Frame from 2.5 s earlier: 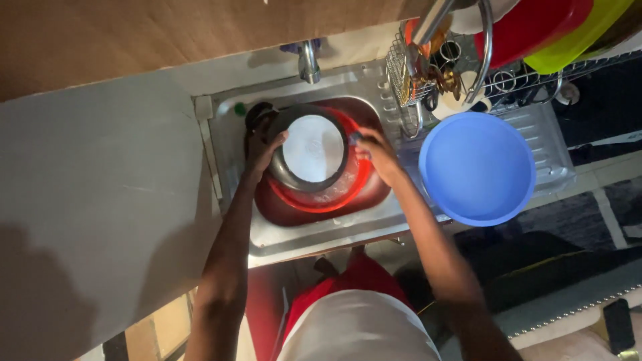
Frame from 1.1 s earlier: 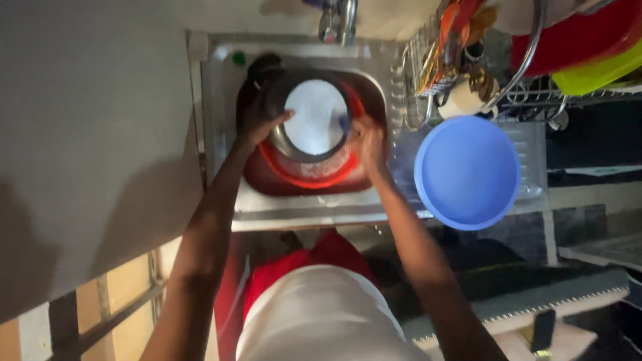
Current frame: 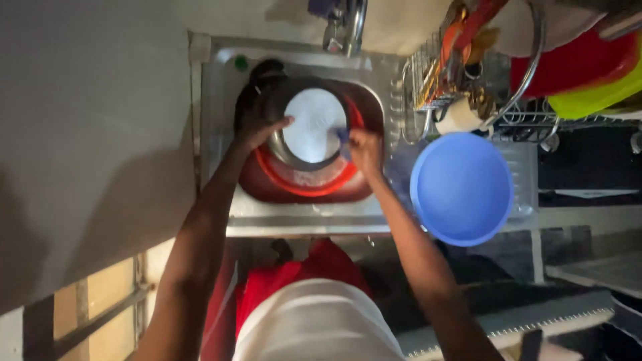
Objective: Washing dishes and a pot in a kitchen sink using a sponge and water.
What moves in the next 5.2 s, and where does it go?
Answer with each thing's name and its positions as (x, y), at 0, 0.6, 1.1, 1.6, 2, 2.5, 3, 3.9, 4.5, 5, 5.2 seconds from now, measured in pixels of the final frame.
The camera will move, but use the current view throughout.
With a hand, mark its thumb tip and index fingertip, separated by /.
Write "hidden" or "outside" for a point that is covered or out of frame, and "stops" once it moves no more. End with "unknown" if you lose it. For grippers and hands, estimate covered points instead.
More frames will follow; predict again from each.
dark metal pot with black handles: (308, 123) (306, 122) (301, 126) (301, 120) (295, 126) (301, 128) stops
small blue sponge: (342, 136) (339, 132) (332, 118) (316, 122) (331, 127) (299, 141) (308, 121) (287, 133) hidden hidden hidden
left hand: (293, 116)/(267, 85) (290, 118)/(266, 85) (287, 121)/(265, 90) (290, 113)/(267, 88) (288, 118)/(266, 92) (300, 106)/(282, 84) (298, 107)/(281, 93) (296, 110)/(280, 92) (290, 89)/(272, 83) (289, 91)/(277, 84) (285, 89)/(273, 86)
right hand: (345, 138)/(346, 132) (347, 137)/(345, 135) (335, 129)/(347, 129) (329, 135)/(328, 129) (328, 130)/(337, 122) (307, 144)/(304, 132) (332, 110)/(331, 104) (288, 138)/(291, 124) (294, 119)/(288, 114) (307, 105)/(302, 92) (301, 107)/(297, 102)

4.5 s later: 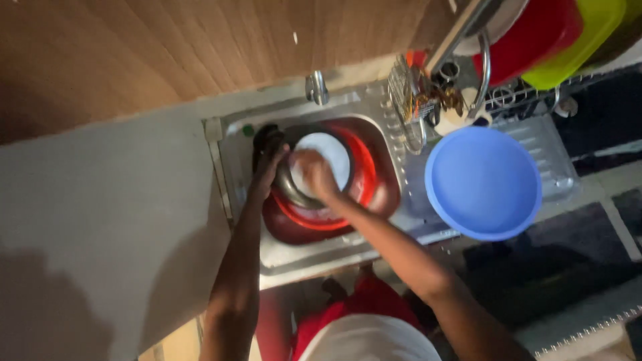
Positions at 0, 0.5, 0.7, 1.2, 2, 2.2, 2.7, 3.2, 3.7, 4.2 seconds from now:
dark metal pot with black handles: (312, 167) (312, 169) (313, 166) (312, 171) (297, 172) (284, 174) (266, 199) (282, 180) (288, 178) (292, 178)
small blue sponge: hidden hidden hidden hidden (337, 182) (328, 186) (306, 153) (267, 150) hidden hidden
left hand: (292, 136)/(279, 136) (292, 138)/(282, 136) (288, 138)/(280, 138) (288, 149)/(268, 149) (253, 151)/(265, 170) (225, 167)/(228, 173) (209, 205)/(219, 206) (238, 188)/(245, 186) (238, 191)/(244, 192) (256, 225)/(251, 218)
right hand: (304, 159)/(298, 157) (314, 144)/(306, 135) (308, 147)/(303, 145) (322, 157)/(314, 149) (336, 170)/(334, 169) (321, 185)/(318, 179) (305, 141)/(301, 141) (264, 140)/(259, 149) (340, 165)/(338, 160) (340, 148)/(338, 150)

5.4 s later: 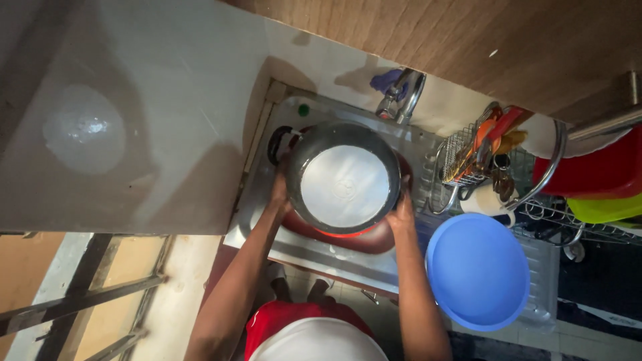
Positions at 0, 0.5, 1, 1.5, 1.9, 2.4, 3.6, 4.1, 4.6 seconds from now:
dark metal pot with black handles: (342, 179) (343, 177) (334, 183) (327, 186) (324, 179) (322, 183) (317, 177) (334, 164) (342, 169)
small blue sponge: hidden hidden hidden (383, 191) (323, 183) hidden hidden hidden hidden
left hand: (291, 143)/(301, 142) (293, 144)/(305, 146) (284, 172)/(294, 170) (289, 165)/(289, 167) (296, 162)/(291, 165) (287, 172)/(283, 170) (282, 153)/(291, 157) (342, 138)/(347, 142) (324, 153)/(332, 157)
right hand: (406, 171)/(387, 169) (408, 169)/(387, 169) (372, 213)/(377, 200) (373, 187)/(381, 184) (324, 193)/(324, 173) (312, 187)/(305, 177) (363, 158)/(363, 158) (345, 151)/(345, 137) (376, 181)/(386, 171)

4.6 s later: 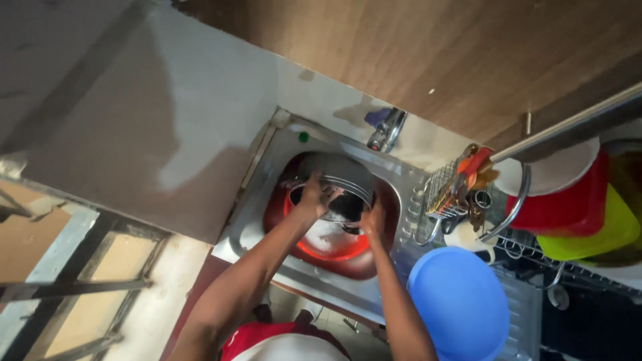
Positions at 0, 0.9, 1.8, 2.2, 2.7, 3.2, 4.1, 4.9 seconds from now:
dark metal pot with black handles: (334, 189) (320, 192) (337, 205) (329, 194) (321, 193) (317, 175) (316, 170) (315, 166)
left hand: (319, 171)/(326, 176) (331, 224)/(324, 210) (314, 173)/(313, 170) (344, 162)/(341, 154) (357, 147)/(349, 156) (340, 132)/(347, 132) (321, 120)/(320, 124) (316, 126)/(315, 122)
right hand: (365, 203)/(375, 195) (356, 203)/(357, 173) (362, 213)/(364, 217) (344, 204)/(342, 208) (351, 193)/(350, 188) (304, 175)/(308, 168) (325, 183)/(325, 172) (296, 147)/(296, 147)

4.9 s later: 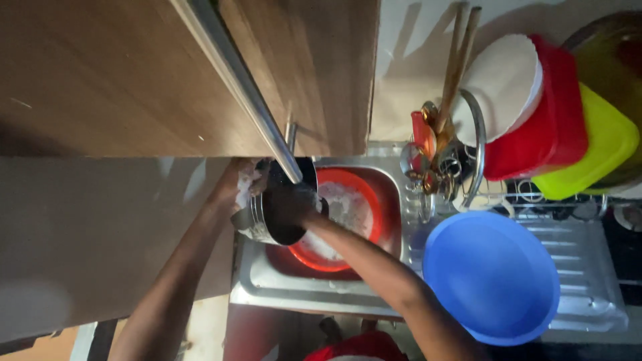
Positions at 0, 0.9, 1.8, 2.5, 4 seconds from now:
dark metal pot with black handles: (276, 201) (298, 200) (271, 206) (303, 217) (308, 231)
round blue plastic basin: (491, 278) (491, 278) (492, 271) (453, 291) (412, 286)
left hand: (259, 163)/(258, 159) (266, 165)/(272, 152) (307, 158)/(293, 180) (269, 161)/(278, 185) (313, 177)/(315, 185)
right hand: (258, 186)/(260, 184) (315, 213)/(311, 214) (418, 253)/(432, 242) (390, 273)/(393, 272) (420, 245)/(417, 238)

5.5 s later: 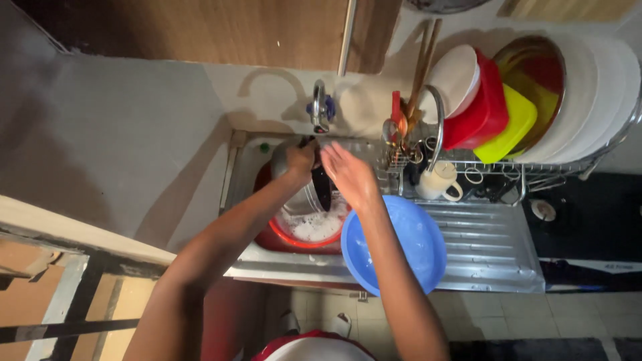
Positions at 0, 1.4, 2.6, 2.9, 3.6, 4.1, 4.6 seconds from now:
dark metal pot with black handles: (303, 180) (308, 181) (299, 184) (294, 167) (297, 174) (305, 189) (301, 190)
left hand: (317, 143)/(320, 151) (282, 150)/(281, 157) (278, 141)/(270, 142) (276, 127)/(274, 120) (302, 119)/(279, 100) (303, 123)/(301, 127) (276, 162)/(275, 167)
right hand: (345, 155)/(337, 149) (332, 162)/(325, 155) (307, 183)/(308, 174) (303, 213)/(290, 201) (310, 148)/(310, 150) (331, 143)/(325, 147) (407, 235)/(401, 234)

